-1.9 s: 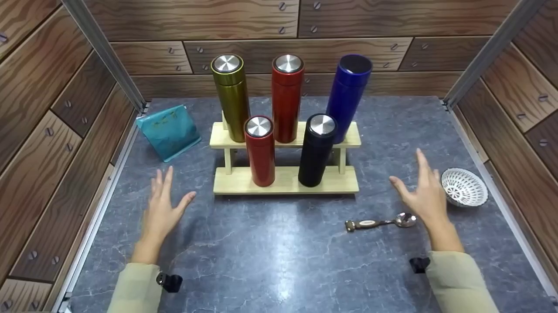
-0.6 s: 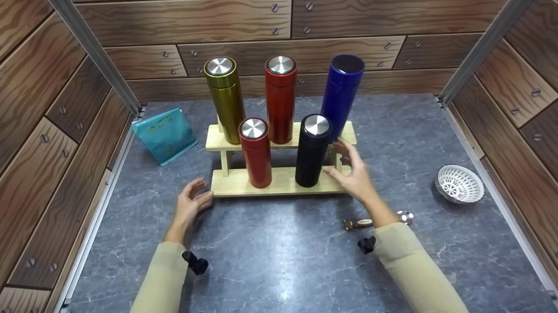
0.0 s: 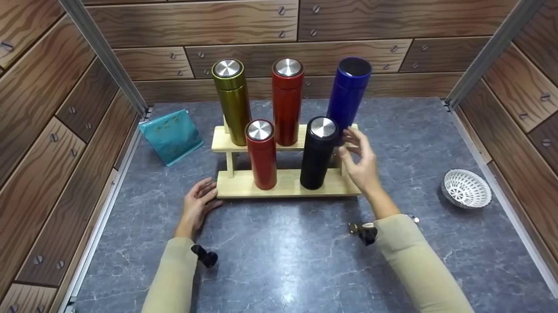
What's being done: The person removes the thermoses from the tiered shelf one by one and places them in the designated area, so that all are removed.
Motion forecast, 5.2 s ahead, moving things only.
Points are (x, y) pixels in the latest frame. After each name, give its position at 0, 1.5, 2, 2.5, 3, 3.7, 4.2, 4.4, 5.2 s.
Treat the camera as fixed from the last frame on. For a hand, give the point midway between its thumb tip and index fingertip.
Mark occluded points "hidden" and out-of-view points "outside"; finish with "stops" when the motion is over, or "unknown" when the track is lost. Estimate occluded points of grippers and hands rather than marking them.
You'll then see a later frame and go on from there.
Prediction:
blue thermos: (347, 97) (346, 97) (350, 96) (382, 99) (391, 107) (381, 129) (377, 135) stops
right hand: (352, 142) (350, 116) (353, 117) (383, 114) (393, 121) (386, 138) (382, 145) stops

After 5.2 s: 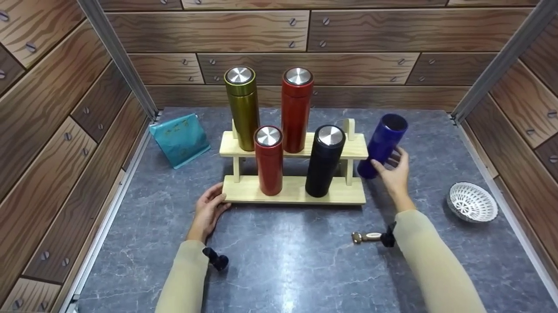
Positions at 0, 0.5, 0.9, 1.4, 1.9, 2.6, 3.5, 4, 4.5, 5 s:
red thermos with silver lid: (296, 110) (296, 110) (296, 110) (296, 110) (296, 110) (296, 110) (296, 110) (295, 110) (296, 111) (309, 108)
right hand: (389, 158) (399, 158) (409, 150) (410, 139) (384, 128) (345, 110) (316, 96) (306, 91) (303, 95) (317, 92)

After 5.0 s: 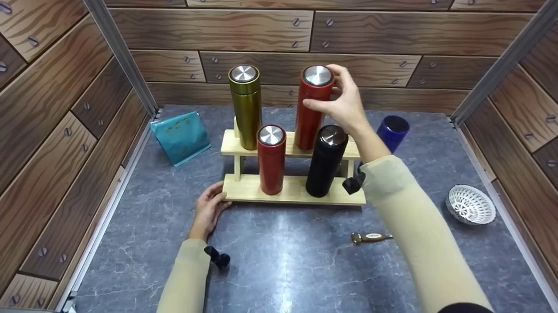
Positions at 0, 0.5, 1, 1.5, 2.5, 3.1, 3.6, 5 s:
red thermos with silver lid: (311, 108) (329, 104) (347, 106) (364, 114) (399, 134) (416, 144) (419, 150) (412, 153)
right hand: (321, 92) (339, 89) (360, 91) (379, 98) (420, 119) (433, 129) (436, 137) (426, 140)

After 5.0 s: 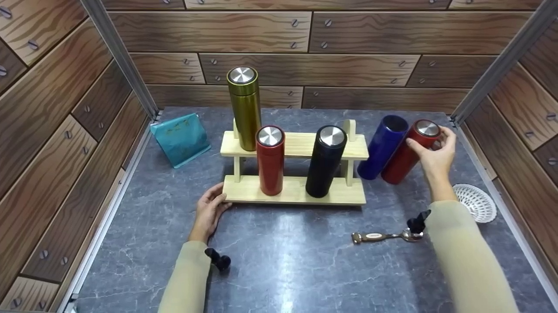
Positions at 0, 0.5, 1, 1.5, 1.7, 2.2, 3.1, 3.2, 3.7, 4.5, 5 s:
right hand: (426, 139) (433, 142) (451, 146) (458, 135) (451, 133) (416, 123) (375, 119) (372, 118) (349, 110) (310, 101) (283, 100)

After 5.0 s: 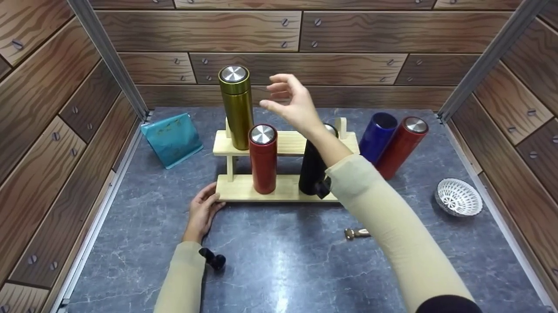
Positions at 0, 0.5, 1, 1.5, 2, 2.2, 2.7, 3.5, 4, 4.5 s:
olive-gold thermos: (238, 107) (238, 107) (237, 108) (237, 107) (239, 109) (241, 107) (259, 95) (306, 90) (327, 98) (350, 103)
right hand: (274, 99) (259, 96) (252, 93) (244, 89) (245, 95) (247, 94) (267, 85) (316, 78) (337, 86) (362, 91)

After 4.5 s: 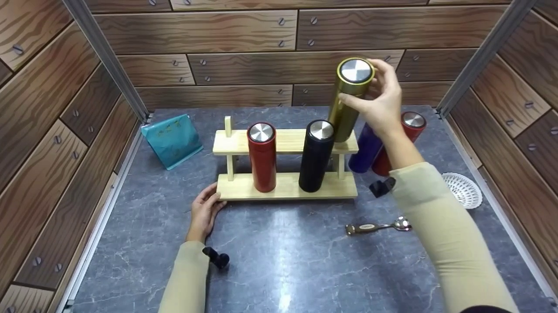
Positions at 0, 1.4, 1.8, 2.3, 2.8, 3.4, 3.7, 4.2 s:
olive-gold thermos: (348, 100) (403, 139) (423, 145) (434, 145) (431, 144) (426, 146) stops
right hand: (358, 86) (421, 127) (441, 131) (452, 130) (448, 129) (443, 131) stops

